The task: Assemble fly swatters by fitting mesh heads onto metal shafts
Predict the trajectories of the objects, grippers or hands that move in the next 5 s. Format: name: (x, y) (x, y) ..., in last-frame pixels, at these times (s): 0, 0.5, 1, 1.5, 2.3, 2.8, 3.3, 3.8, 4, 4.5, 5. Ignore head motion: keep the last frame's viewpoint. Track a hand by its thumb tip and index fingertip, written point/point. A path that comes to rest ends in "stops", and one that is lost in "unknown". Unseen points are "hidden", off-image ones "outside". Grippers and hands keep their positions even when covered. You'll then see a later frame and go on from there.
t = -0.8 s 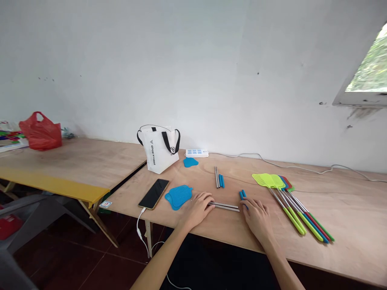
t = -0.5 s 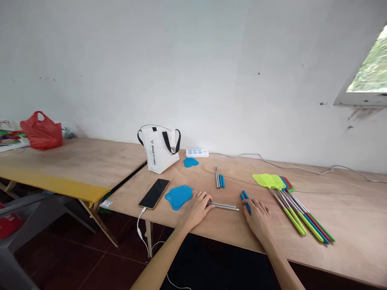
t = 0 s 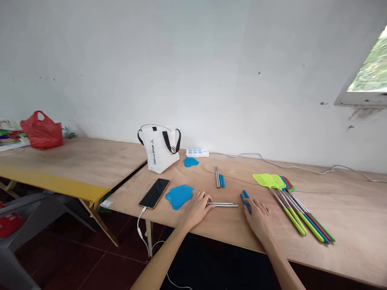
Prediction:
silver metal shaft: (220, 203) (221, 204) (218, 197) (219, 200) (219, 206) (218, 206) (210, 199) (214, 201) (218, 202) stops
silver metal shaft: (224, 206) (223, 206) (223, 211) (223, 211) (223, 211) (223, 211) (223, 211) (226, 217) (230, 221) (224, 210) (223, 205)
blue handle grip: (246, 202) (244, 201) (240, 198) (241, 200) (232, 206) (231, 207) (225, 200) (226, 201) (230, 201) stops
blue handle grip: (247, 195) (247, 195) (238, 197) (238, 197) (238, 197) (238, 197) (238, 197) (237, 194) (239, 194) (241, 196) (242, 195)
left hand: (215, 205)/(212, 205) (214, 205)/(214, 206) (212, 200)/(213, 200) (214, 202)/(216, 202) (218, 207)/(219, 207) (218, 207)/(220, 207) (209, 198)/(210, 199) (218, 208)/(217, 205) (223, 218)/(221, 207) (219, 212)/(222, 207) (216, 205)/(218, 206)
right hand: (247, 206)/(243, 201) (248, 205)/(245, 199) (250, 201)/(244, 198) (249, 201)/(243, 199) (240, 206)/(233, 205) (239, 207)/(233, 205) (241, 204)/(236, 201) (239, 205)/(235, 201) (241, 204)/(239, 201) (245, 204)/(241, 201) (246, 204)/(241, 200)

